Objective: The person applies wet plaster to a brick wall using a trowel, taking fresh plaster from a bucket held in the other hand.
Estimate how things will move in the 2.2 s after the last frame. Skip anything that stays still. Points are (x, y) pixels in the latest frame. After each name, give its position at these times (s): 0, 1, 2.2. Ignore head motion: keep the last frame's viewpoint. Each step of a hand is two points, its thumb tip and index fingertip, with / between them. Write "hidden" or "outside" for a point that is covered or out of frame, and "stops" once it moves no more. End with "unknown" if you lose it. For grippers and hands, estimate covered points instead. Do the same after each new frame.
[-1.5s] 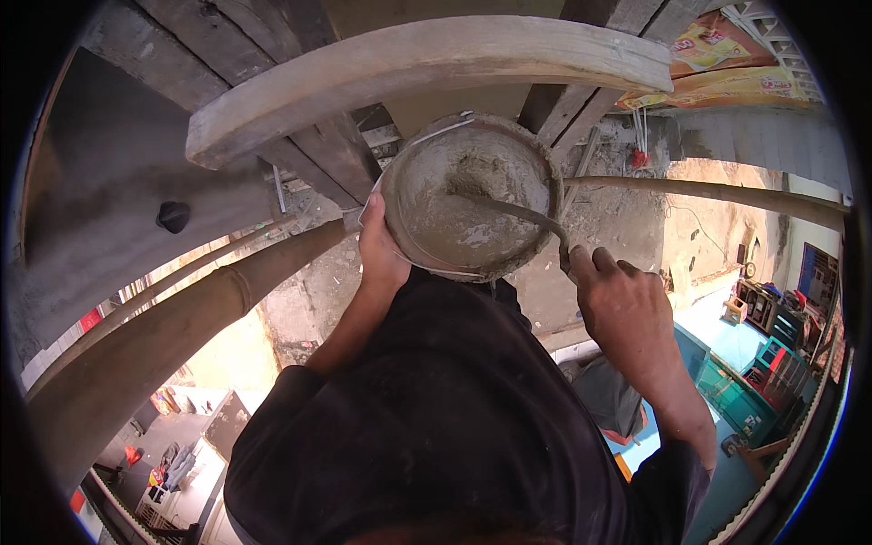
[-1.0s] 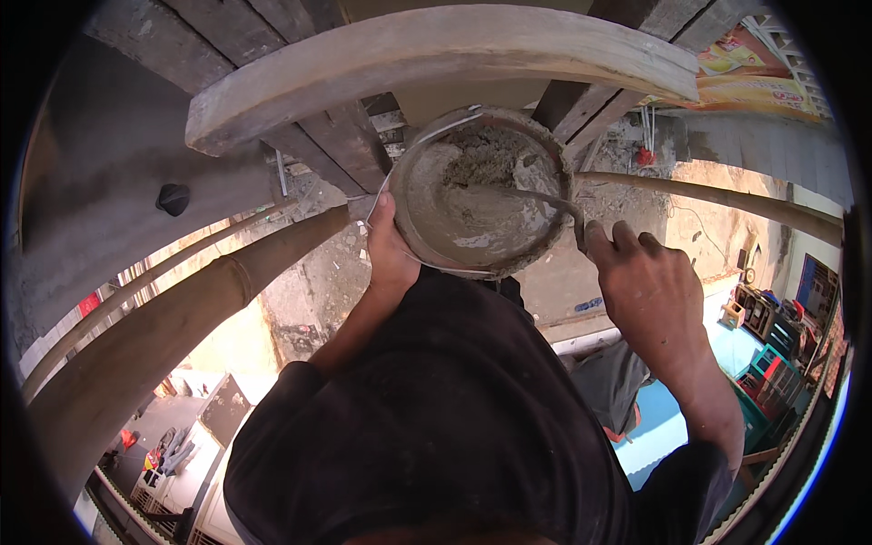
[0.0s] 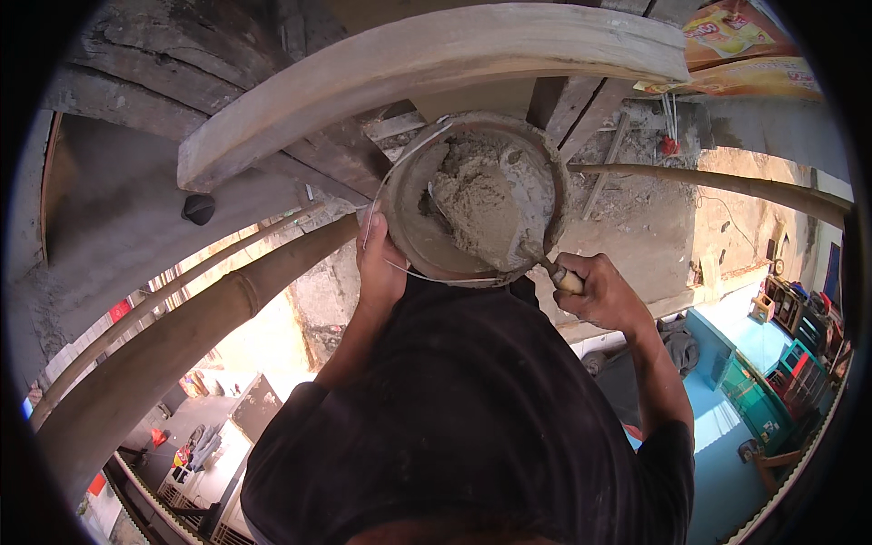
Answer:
round plaster bucket with wire handle: (476, 199) (456, 199) (467, 199)
metal trowel with wooden handle: (515, 240) (775, 238) (671, 211)
right hand: (562, 298)/(568, 289) (740, 238)/(740, 237) (689, 290)/(698, 273)

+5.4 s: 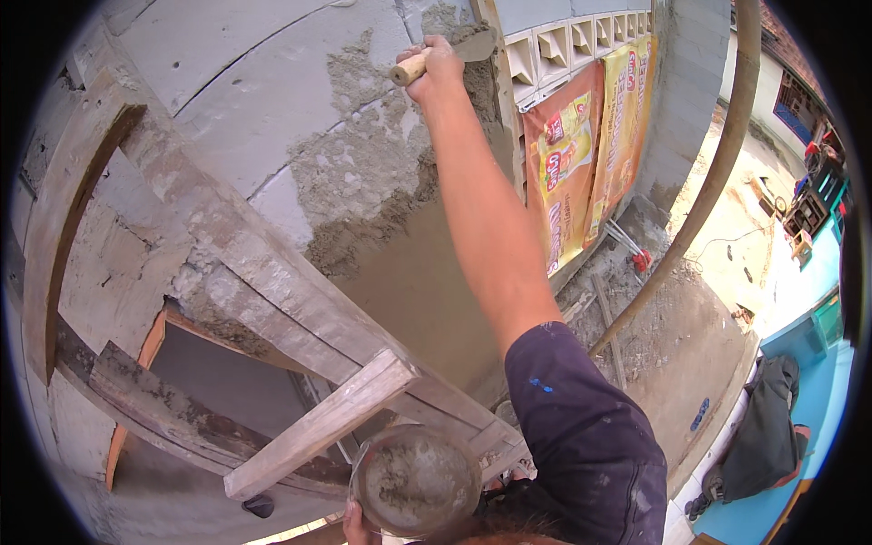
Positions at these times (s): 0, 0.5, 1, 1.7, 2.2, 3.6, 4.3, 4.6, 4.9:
round plaster bucket with wire handle: hidden hidden hidden hidden (414, 486) (436, 484) (437, 485) (427, 485) (424, 480)
metal trowel with wooden handle: (456, 52) (609, 207) (533, 212) (491, 94) (592, 208) (437, 464) (470, 498) (488, 489) (611, 342)
right hand: (428, 37)/(423, 43) (556, 183)/(560, 188) (506, 229)/(509, 230) (478, 92)/(478, 97) (536, 190)/(543, 194) (485, 467)/(479, 455) (508, 526)/(517, 524) (517, 524)/(526, 525) (605, 400)/(599, 410)

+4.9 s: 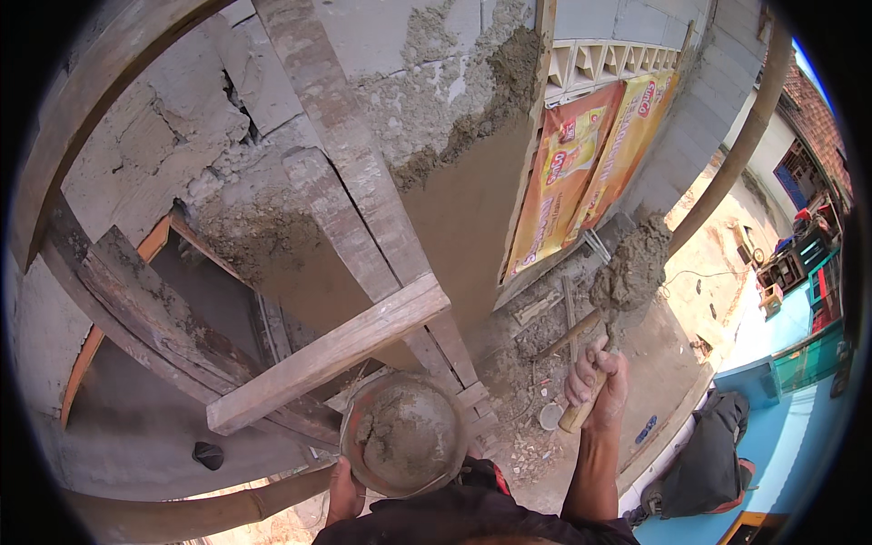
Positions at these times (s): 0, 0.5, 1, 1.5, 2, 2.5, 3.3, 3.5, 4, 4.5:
round plaster bucket with wire handle: (403, 433) (409, 436) (421, 435) (411, 435) (419, 436) (406, 436) (397, 430) stops
metal trowel with wooden handle: (616, 302) (635, 171) (574, 232) (453, 400) (454, 438) (512, 415) (501, 55) (524, 66) (526, 112) (529, 10)
left hand: (342, 457)/(359, 443) (337, 458)/(352, 448) (353, 458)/(368, 441) (345, 452)/(361, 438) (354, 451)/(368, 438) (335, 446)/(355, 436) (332, 440)/(352, 432) (330, 443)/(351, 435) (334, 442)/(352, 435) (328, 439)/(348, 428)
right hand: (607, 351)/(599, 361) (586, 136)/(585, 147) (549, 286)/(551, 288) (492, 432)/(502, 421) (488, 457)/(502, 456) (528, 457)/(535, 456) (488, 90)/(503, 93) (466, 76)/(473, 82) (508, 90)/(505, 92) outside

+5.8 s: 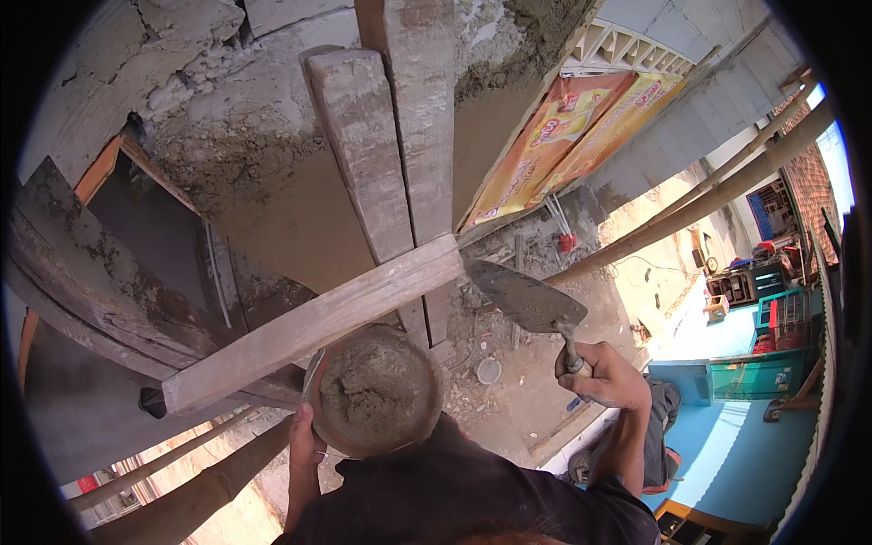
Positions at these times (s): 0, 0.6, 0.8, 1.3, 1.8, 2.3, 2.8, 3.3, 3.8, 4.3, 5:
round plaster bucket with wire handle: (375, 391) (382, 393) (386, 396) (375, 393) (362, 390) (352, 395) (372, 394) (385, 397) (387, 400) (383, 391) (355, 389)
metal trowel with wooden handle: (548, 312) (416, 362) (417, 412) (412, 423) (550, 342) (614, 240) (563, 235) (417, 345) (433, 404) (424, 410) (674, 308)
left hand: (301, 404)/(317, 390) (318, 412)/(330, 394) (326, 413)/(338, 394) (302, 407)/(318, 392) (292, 405)/(311, 391) (286, 408)/(300, 398) (302, 412)/(312, 396) (319, 412)/(328, 392) (335, 411)/(339, 389) (315, 405)/(326, 387) (289, 403)/(306, 389)
right hand: (558, 379)/(557, 368) (464, 394)/(464, 376) (442, 424)/(448, 410) (451, 457)/(461, 455) (536, 400)/(534, 398) (592, 197)/(590, 203) (522, 270)/(524, 270) (480, 378)/(477, 367) (451, 413)/(459, 399) (453, 440)/(456, 439) (643, 307)/(633, 309)

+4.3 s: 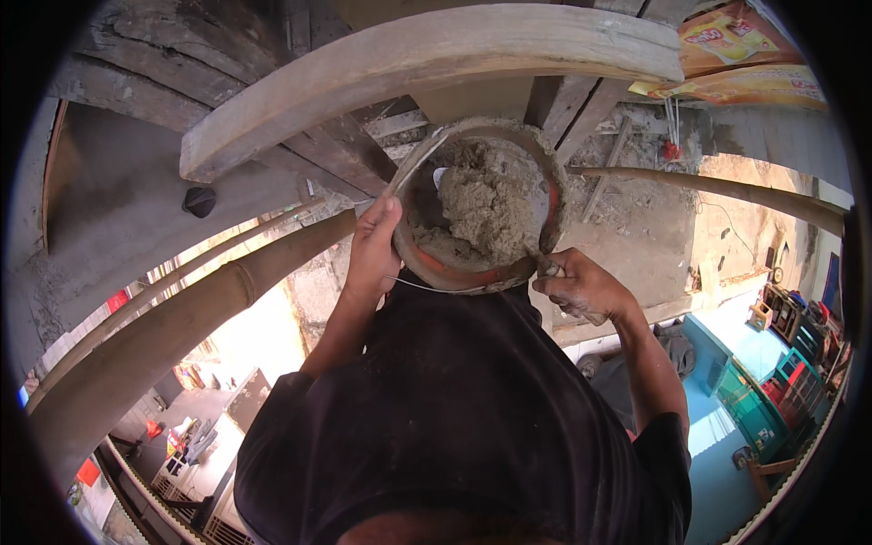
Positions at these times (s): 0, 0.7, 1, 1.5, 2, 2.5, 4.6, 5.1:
round plaster bucket with wire handle: (478, 204) (438, 196) (442, 198) (449, 202) (480, 208) (480, 212) (456, 196) (474, 207)
metal trowel with wooden handle: (518, 243) (794, 284) (778, 214) (649, 151) (545, 172) (511, 243) (588, 212) (522, 216)
left hand: (391, 200)/(409, 183) (355, 195)/(380, 183) unknown
right hand: (538, 290)/(539, 291) (776, 259)/(766, 253) (788, 149)/(782, 148) (614, 177)/(625, 176) (580, 236)/(592, 223) (528, 271)/(550, 265) (617, 288)/(630, 277) (537, 260)/(544, 263)

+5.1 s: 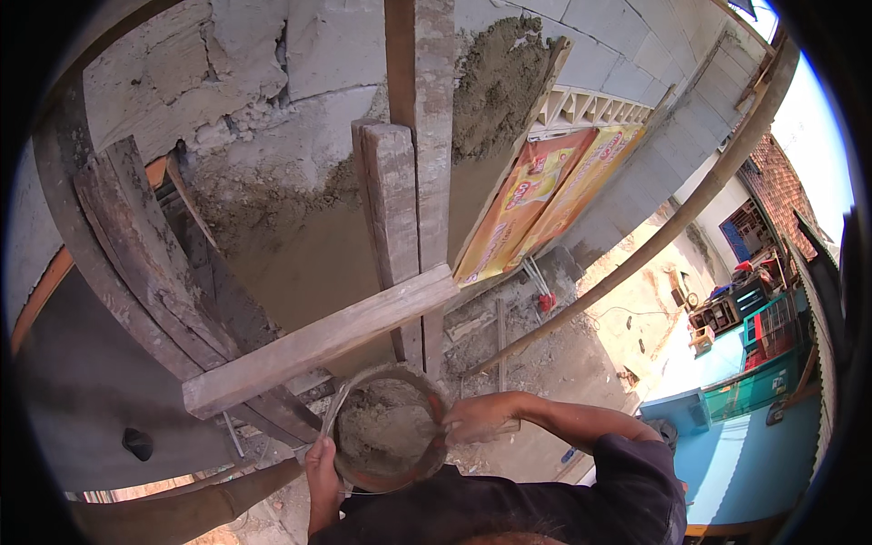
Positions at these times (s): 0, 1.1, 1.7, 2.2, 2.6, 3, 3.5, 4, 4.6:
round plaster bucket with wire handle: (387, 426) (368, 421) (371, 423) (368, 432) (377, 423) (371, 425) (367, 423) (363, 423) (348, 440)
metal trowel with wooden handle: (424, 420) (632, 165) (521, 340) (403, 416) (408, 447) (423, 390) (408, 433) (551, 355) (480, 171)
left hand: (326, 438)/(338, 427) (303, 427)/(317, 416) (304, 436)/(317, 424) (308, 441)/(318, 423) (319, 430)/(329, 415) (314, 425)/(324, 411) (308, 430)/(318, 417) (298, 430)/(309, 416) (277, 450)/(295, 445)
right hand: (447, 444)/(456, 445) (590, 140)/(597, 147) (544, 397)/(544, 392) (435, 433)/(432, 418) (437, 460)/(439, 452) (469, 426)/(462, 406) (449, 459)/(449, 459) (544, 409)/(541, 407) (462, 203)/(472, 206)

